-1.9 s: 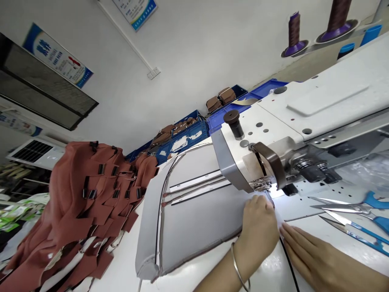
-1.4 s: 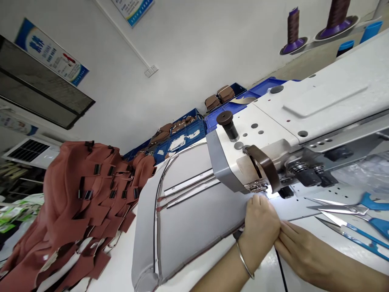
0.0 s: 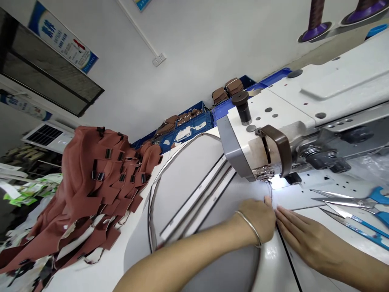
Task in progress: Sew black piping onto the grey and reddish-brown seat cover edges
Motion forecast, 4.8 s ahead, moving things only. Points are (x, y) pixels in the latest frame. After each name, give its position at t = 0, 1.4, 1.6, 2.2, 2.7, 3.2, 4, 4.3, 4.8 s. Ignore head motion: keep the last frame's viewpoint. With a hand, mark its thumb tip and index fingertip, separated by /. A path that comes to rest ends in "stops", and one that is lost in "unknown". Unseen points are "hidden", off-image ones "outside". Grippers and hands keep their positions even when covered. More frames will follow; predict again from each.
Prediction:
grey seat cover piece: (198, 207) (213, 229) (213, 227) (212, 214) (214, 221) (217, 223) (220, 223) (217, 217) (222, 214)
black piping strip: (289, 258) (303, 286) (303, 284) (294, 257) (299, 265) (302, 269) (304, 276) (298, 260) hidden
left hand: (264, 223)/(266, 196) (290, 285)/(279, 228) (290, 281)/(278, 225) (280, 243)/(273, 200) (282, 232)/(271, 199) (282, 236)/(277, 199) (287, 223)/(277, 207) (283, 210)/(275, 200) (298, 255)/(284, 225)
right hand: (290, 236)/(274, 224) (298, 259)/(285, 252) (296, 252)/(280, 243) (289, 233)/(274, 225) (294, 239)/(277, 229) (295, 240)/(279, 235) (297, 248)/(280, 239) (294, 233)/(277, 227) (291, 236)/(278, 228)

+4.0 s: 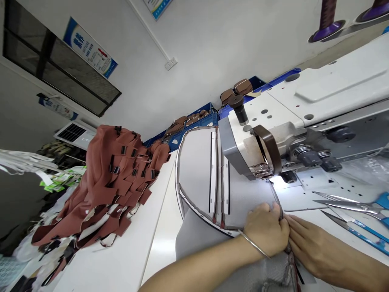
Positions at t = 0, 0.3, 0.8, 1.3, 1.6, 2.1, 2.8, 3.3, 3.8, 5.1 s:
grey seat cover piece: (220, 217) (218, 212) (223, 210) (221, 209) (218, 200) (217, 191) (214, 185) (213, 183) (214, 183) (209, 178)
black piping strip: (299, 274) (294, 258) hidden hidden hidden hidden hidden hidden hidden hidden
left hand: (285, 222)/(278, 207) (282, 210)/(276, 200) (295, 255)/(284, 225) (286, 249)/(277, 218) (286, 237)/(275, 206) (273, 213)/(274, 204) (269, 208)/(276, 206) (267, 200)/(272, 198) (269, 202)/(273, 198) (262, 194)/(270, 190)
right hand: (295, 247)/(279, 237) (291, 232)/(276, 226) (289, 235)/(276, 227) (290, 238)/(277, 229) (286, 225)/(273, 215) (289, 218)/(275, 204) (288, 213)/(272, 203) (295, 211)/(272, 198) (297, 210)/(275, 201) outside

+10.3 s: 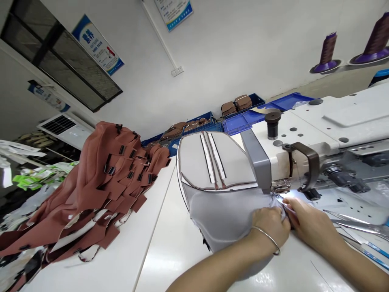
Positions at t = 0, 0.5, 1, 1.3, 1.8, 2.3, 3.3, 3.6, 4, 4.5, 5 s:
grey seat cover piece: (219, 193) (220, 193) (221, 192) (221, 186) (216, 200) (217, 208) (215, 200) stops
left hand: (285, 219)/(281, 217) (268, 210)/(265, 212) (271, 216)/(271, 205) (274, 210)/(272, 206) (288, 228)/(286, 227) (296, 235)/(294, 233) (285, 224)/(286, 226) (273, 212)/(282, 212) (274, 212)/(282, 212) (288, 226)/(286, 222) (288, 221)/(285, 215)
right hand: (289, 207)/(285, 204) (285, 212)/(278, 213) (292, 209)/(279, 208) (289, 206)/(278, 203) (291, 207)/(290, 209) (290, 212)/(291, 214) (289, 206)/(287, 208) (290, 206)/(288, 211) (290, 205)/(287, 211) (294, 216)/(294, 223) (295, 214)/(289, 217)

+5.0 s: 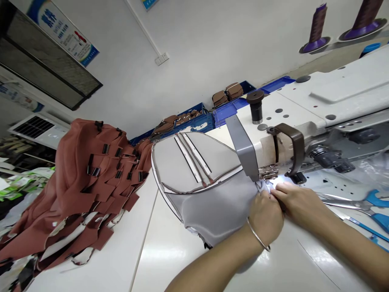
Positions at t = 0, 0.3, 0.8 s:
left hand: (277, 206)/(274, 201) (275, 201)/(272, 196) (274, 199)/(270, 193)
right hand: (283, 199)/(278, 202) (284, 188)/(281, 186) (285, 186)/(281, 185)

